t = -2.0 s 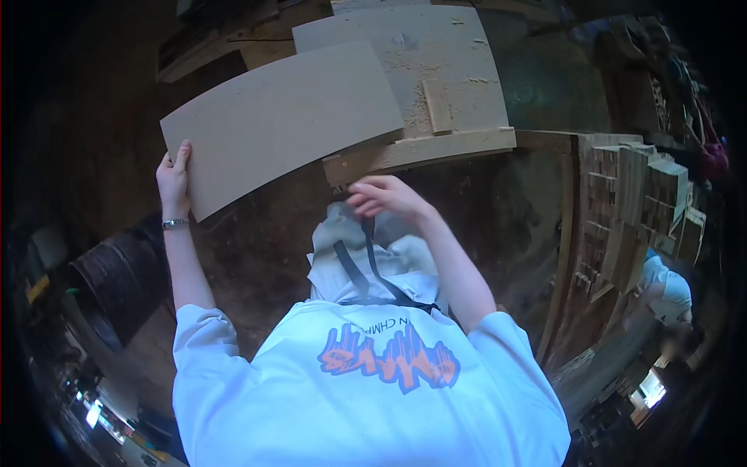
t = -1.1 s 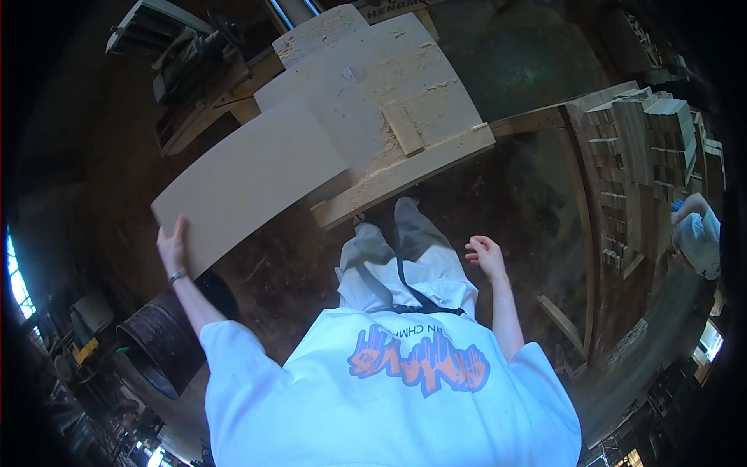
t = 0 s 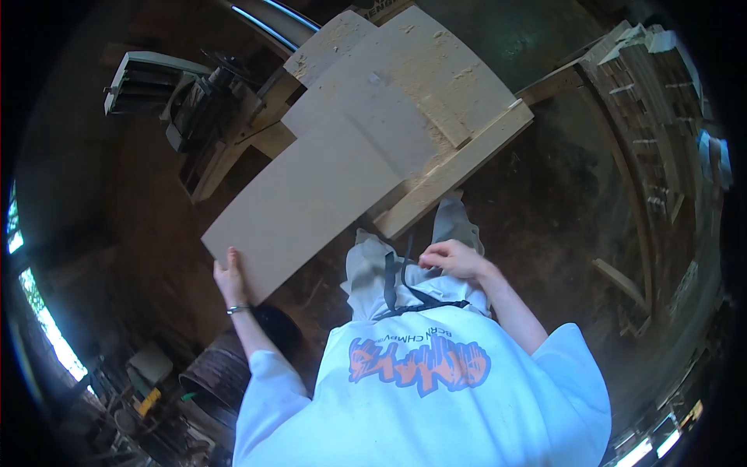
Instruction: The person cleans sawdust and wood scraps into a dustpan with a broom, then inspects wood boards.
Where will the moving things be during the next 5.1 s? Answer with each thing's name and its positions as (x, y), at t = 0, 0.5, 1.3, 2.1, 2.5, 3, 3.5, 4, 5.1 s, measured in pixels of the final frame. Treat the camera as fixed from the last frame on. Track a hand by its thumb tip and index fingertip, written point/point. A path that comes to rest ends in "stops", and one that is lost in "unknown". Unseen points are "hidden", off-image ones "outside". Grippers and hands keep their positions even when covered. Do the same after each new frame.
large rectangular wood board: (306, 204) (331, 179) (308, 201) (293, 185) (299, 208) (331, 225) (302, 264) (299, 275) (284, 301)
left hand: (232, 247)/(231, 249) (246, 231)/(251, 226) (241, 216)/(243, 214) (237, 211)/(237, 209) (207, 266)/(217, 242) (236, 304)/(245, 285) (235, 315)/(241, 300) (231, 324)/(233, 307) (253, 310)/(246, 304)
right hand: (424, 258)/(424, 265) (317, 239)/(321, 225) (276, 265)/(290, 255) (275, 254)/(289, 242) (302, 244)/(292, 224) (321, 252)/(303, 241) (371, 291)/(368, 290) (383, 288)/(382, 287) (324, 261)/(326, 256)

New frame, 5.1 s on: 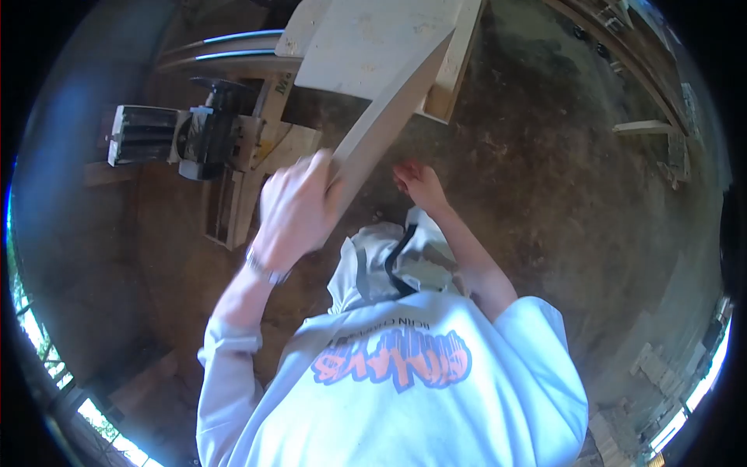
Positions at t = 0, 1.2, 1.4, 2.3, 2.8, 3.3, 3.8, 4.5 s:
large rectangular wood board: (376, 134) (413, 135) (387, 145) (392, 172) (449, 152) (428, 169) (422, 143) (423, 162)
left hand: (340, 175)/(330, 170) (370, 218)/(337, 225) (375, 204)/(353, 212) (335, 304)/(319, 300) (340, 307)/(327, 285) (310, 318)/(303, 299) (351, 297)/(328, 280) (330, 316)/(328, 304)
right hand: (392, 164)/(391, 164) (448, 74)/(440, 59) (434, 72)/(428, 56) (407, 98)/(405, 96) (425, 77)/(409, 75) (412, 86)/(402, 82) (424, 66)/(412, 70) (415, 82)/(401, 84)

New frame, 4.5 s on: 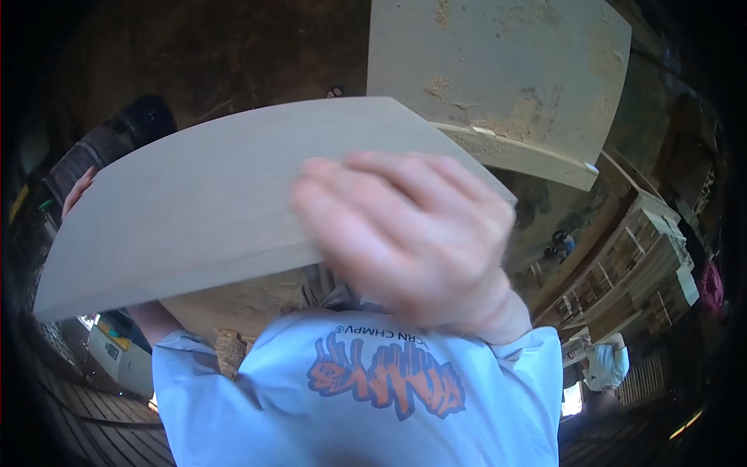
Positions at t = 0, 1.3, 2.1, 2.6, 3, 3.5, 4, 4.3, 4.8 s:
large rectangular wood board: (263, 193) (185, 171) (688, 161) (644, 262) (642, 216) (651, 216) (661, 216) (647, 199) (637, 191)
left hand: (85, 201)/(92, 180) (69, 214)/(35, 202) (573, 286)/(665, 157) (618, 268)/(635, 269) (641, 226)/(643, 224) (636, 220)/(647, 215) (640, 218)/(650, 220) (659, 217)/(661, 213) (655, 220)/(665, 215)
right hand: (350, 210)/(329, 189) (497, 189)/(531, 167) (700, 271)/(708, 195) (681, 303)/(685, 281) (684, 253)/(678, 224) (694, 231)/(680, 222) (696, 228)/(685, 218) (694, 218)/(685, 214) (691, 206)/(681, 207)

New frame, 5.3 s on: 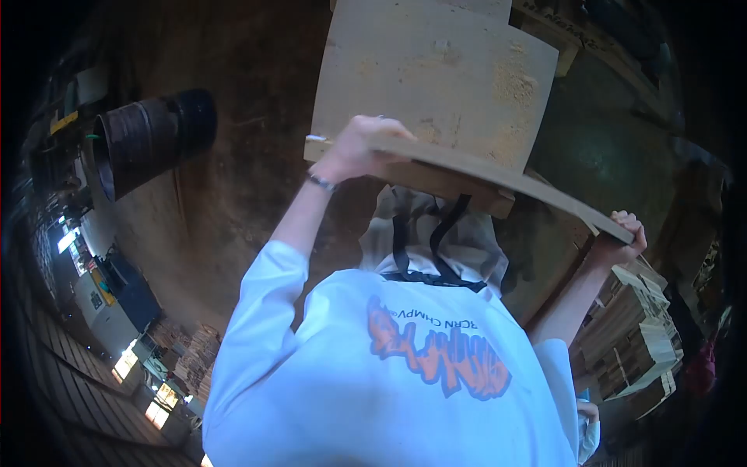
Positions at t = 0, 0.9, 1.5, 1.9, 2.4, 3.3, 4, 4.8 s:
large rectangular wood board: (496, 175) (207, 138) (204, 139) (197, 138) (219, 145) (245, 152) (232, 118) (229, 117)
left hand: (402, 158)/(409, 138) (160, 124)/(166, 117) (162, 130)/(167, 123) (157, 126)/(160, 123) (175, 132)/(176, 127) (167, 150)/(177, 135) (150, 143)/(153, 139) (149, 136)/(151, 134)
right hand: (640, 231)/(626, 233) (322, 157)/(310, 159) (385, 154)/(353, 165) (397, 182)/(351, 170) (408, 228)/(371, 195) (259, 148)/(263, 139) (249, 137)/(254, 107) (235, 128)/(232, 103)

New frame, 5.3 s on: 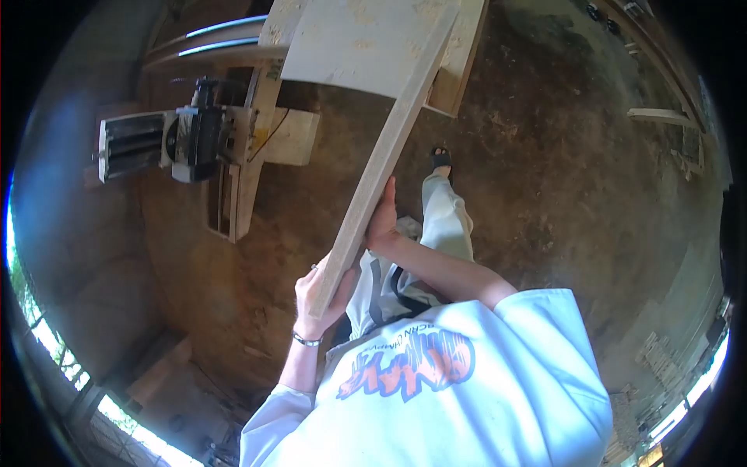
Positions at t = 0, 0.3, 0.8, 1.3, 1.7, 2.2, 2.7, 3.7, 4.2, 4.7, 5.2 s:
large rectangular wood board: (383, 163) (374, 177) (359, 170) (253, 277) (275, 256) (308, 145) (319, 141) (304, 109) (339, 74) (370, 134) (390, 134)
left hand: (348, 275)/(344, 256) (334, 297)/(329, 281) (321, 289)/(315, 284) (291, 320)/(280, 314) (284, 331)/(276, 320) (242, 200)/(239, 224) (260, 165)/(258, 193) (251, 127)/(250, 149) (280, 89)/(265, 103) (321, 170)/(318, 124) (372, 209)/(357, 177)
right hand: (396, 182)/(360, 184) (383, 198)/(349, 201) (404, 138)/(362, 145) (406, 399)/(359, 304) (458, 177)/(374, 129) (387, 63)/(402, 63) (446, 36)/(447, 35) (326, 166)/(353, 184) (366, 124)/(350, 131) (364, 193)/(343, 181) (397, 181)/(367, 170)

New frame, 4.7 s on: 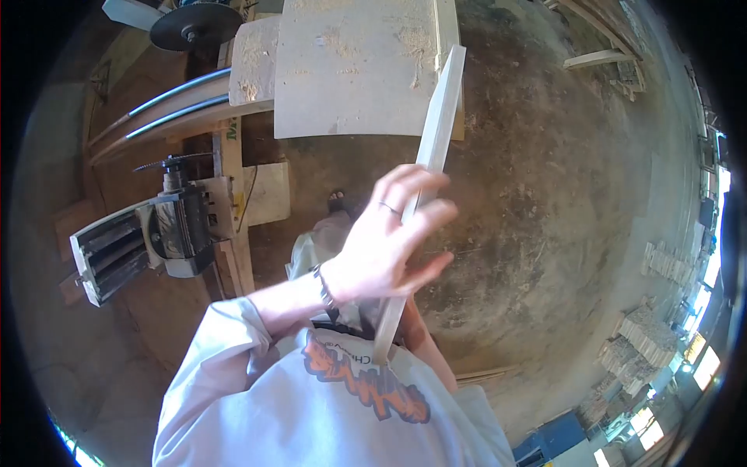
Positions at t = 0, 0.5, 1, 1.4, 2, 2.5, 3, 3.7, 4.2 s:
large rectangular wood board: (423, 187) (438, 182) (448, 157) (445, 195) (435, 181) (457, 163) (446, 201) (642, 185) (652, 104)
left hand: (446, 247)/(446, 209) (480, 262)/(452, 238) (499, 205)/(474, 197) (481, 290)/(460, 274) (492, 272)/(461, 258) (500, 244)/(474, 219) (490, 302)/(458, 288) (665, 118)/(668, 95) (616, 27)/(615, 32)
right hand: (406, 236)/(378, 230) (435, 217)/(406, 215) (436, 218)/(409, 218) (443, 213)/(416, 211) (447, 239)/(420, 234) (448, 256)/(421, 251) (452, 273)/(424, 266) (581, 200)/(554, 196) (644, 127)/(627, 123)

